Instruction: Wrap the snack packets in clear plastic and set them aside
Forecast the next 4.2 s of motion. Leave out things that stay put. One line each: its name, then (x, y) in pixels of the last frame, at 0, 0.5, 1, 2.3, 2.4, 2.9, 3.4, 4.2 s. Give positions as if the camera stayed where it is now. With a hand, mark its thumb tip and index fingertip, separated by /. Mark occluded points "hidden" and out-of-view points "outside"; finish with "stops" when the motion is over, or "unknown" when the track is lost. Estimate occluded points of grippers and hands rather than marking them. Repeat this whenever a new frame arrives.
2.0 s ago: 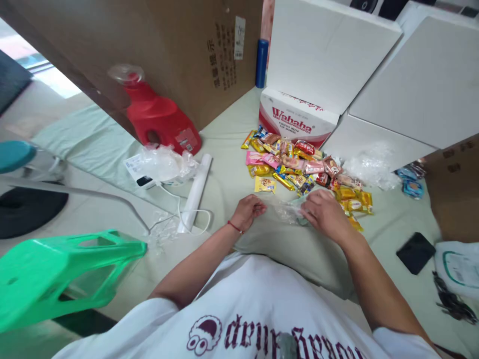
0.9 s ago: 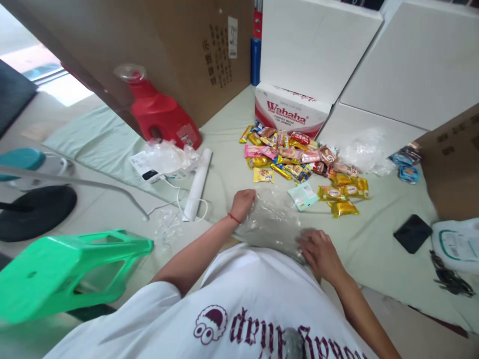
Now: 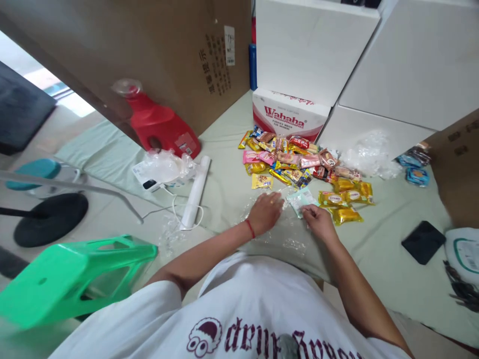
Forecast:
pink snack packet: (310, 161) (312, 163) (313, 165) (281, 216) (280, 211) (271, 210) stops
left hand: (278, 213)/(283, 206) (272, 201)/(275, 191) (271, 201)/(275, 191) (251, 206)/(253, 193) (251, 206)/(253, 193) (250, 206)/(253, 193) (250, 206)/(252, 193) (239, 205)/(239, 191)
right hand: (303, 211)/(302, 215) (296, 165)/(288, 156) (318, 161)/(314, 165) (286, 208)/(284, 214) (284, 205)/(282, 210) (270, 218)/(274, 205) (273, 218)/(274, 205) (276, 227)/(277, 207)

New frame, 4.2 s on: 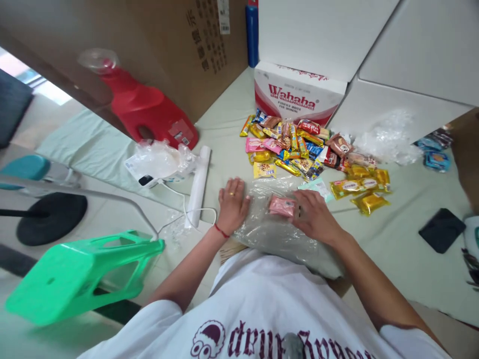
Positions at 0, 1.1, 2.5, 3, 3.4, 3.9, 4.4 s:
clear plastic wrap sheet: (278, 217) (286, 201) (268, 204) (284, 204) (280, 203) (278, 202) (287, 203)
left hand: (247, 199)/(246, 184) (244, 177)/(250, 174) unknown
right hand: (289, 222)/(289, 201) (301, 182)/(300, 179) (280, 220)/(268, 209) (288, 234)/(277, 214) (295, 216)/(284, 207) (292, 217)/(283, 204) (307, 206)/(308, 198)

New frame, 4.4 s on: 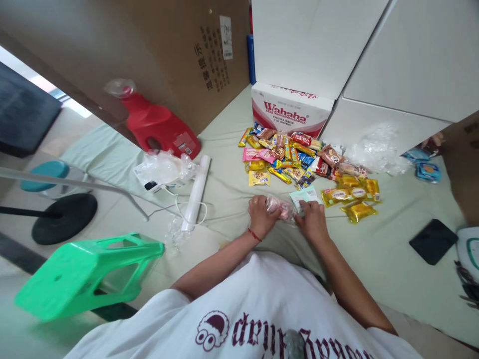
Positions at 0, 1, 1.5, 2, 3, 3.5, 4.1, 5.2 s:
clear plastic wrap sheet: (280, 209) (391, 209) (405, 182) (418, 156) stops
pink snack packet: (278, 208) (393, 208) (406, 180) (418, 156) stops
clear plastic wrap sheet: hidden hidden hidden hidden (295, 200) (295, 198) (307, 196) (282, 196)
left hand: (279, 208)/(270, 203) (254, 214)/(254, 207) (247, 212)/(249, 211) (248, 214)/(250, 213) (289, 194)/(292, 199) (288, 201)/(281, 198) (283, 193)/(277, 193) (270, 183)/(273, 192)
right hand: (298, 212)/(299, 204) (393, 213)/(397, 215) unknown

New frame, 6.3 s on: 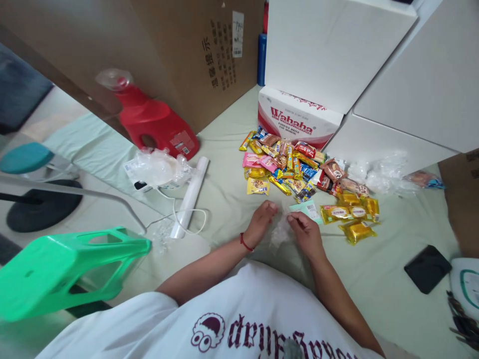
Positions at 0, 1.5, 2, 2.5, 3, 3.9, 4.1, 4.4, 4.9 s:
clear plastic wrap sheet: (281, 227) (268, 232) (273, 240) (275, 242) (290, 236) (286, 242) stops
bunch of yellow snack bars: (287, 185) (287, 185) (287, 185) (287, 185) (287, 185) (287, 185) (288, 183) (286, 183) (322, 198)
left hand: (277, 206)/(277, 214) (247, 210)/(242, 215) (247, 214)/(241, 219) (236, 216)/(234, 214) (274, 225)/(279, 213) (265, 222)/(269, 207) stops
right hand: (288, 217)/(285, 219) (299, 244)/(301, 233) (316, 224)/(316, 227) (322, 226)/(325, 230) (296, 266)/(287, 251) (299, 178)/(298, 173) (293, 180)/(295, 178) (280, 188)/(286, 184) (305, 208)/(304, 198)

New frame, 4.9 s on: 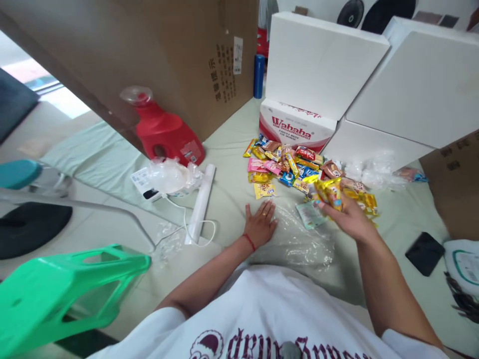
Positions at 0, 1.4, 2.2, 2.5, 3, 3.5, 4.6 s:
clear plastic wrap sheet: (301, 237) (291, 236) (297, 229) (300, 231) (292, 232) (278, 233) (293, 235)
bunch of yellow snack bars: (328, 193) (287, 231) (287, 231) (292, 235) (288, 235) (281, 232) (286, 233)
left hand: (276, 221)/(277, 206) (258, 241)/(257, 244) (270, 215)/(271, 202) (292, 232)/(292, 219) (280, 222)/(274, 211) (257, 217)/(259, 207) (287, 232)/(274, 212)
right hand: (314, 203)/(312, 195) (321, 261)/(318, 266) (291, 204)/(292, 202) (293, 202)/(293, 205) (292, 215)/(290, 217) (291, 247)/(275, 241) (310, 239)/(309, 239)

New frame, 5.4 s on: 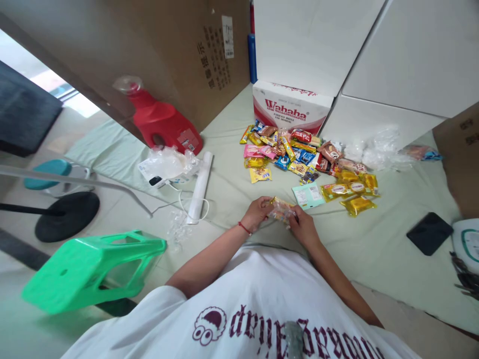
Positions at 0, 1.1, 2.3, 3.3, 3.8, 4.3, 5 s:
clear plastic wrap sheet: (281, 211) (294, 208) hidden (418, 149) stops
bunch of yellow snack bars: (281, 211) (293, 208) hidden (418, 149) stops
clear plastic wrap sheet: hidden hidden hidden (358, 154) (384, 165) (391, 169) (305, 194)
crumpled clear plastic wad: hidden hidden hidden hidden (375, 173) (375, 181) (381, 190)
left hand: (276, 205)/(275, 204) (292, 227)/(299, 210) (260, 209)/(263, 206) (261, 212)/(264, 210) (257, 213)/(263, 213) (254, 205)/(258, 207) (294, 187)/(291, 190)
right hand: (290, 214)/(288, 216) (304, 208)/(298, 206) unknown

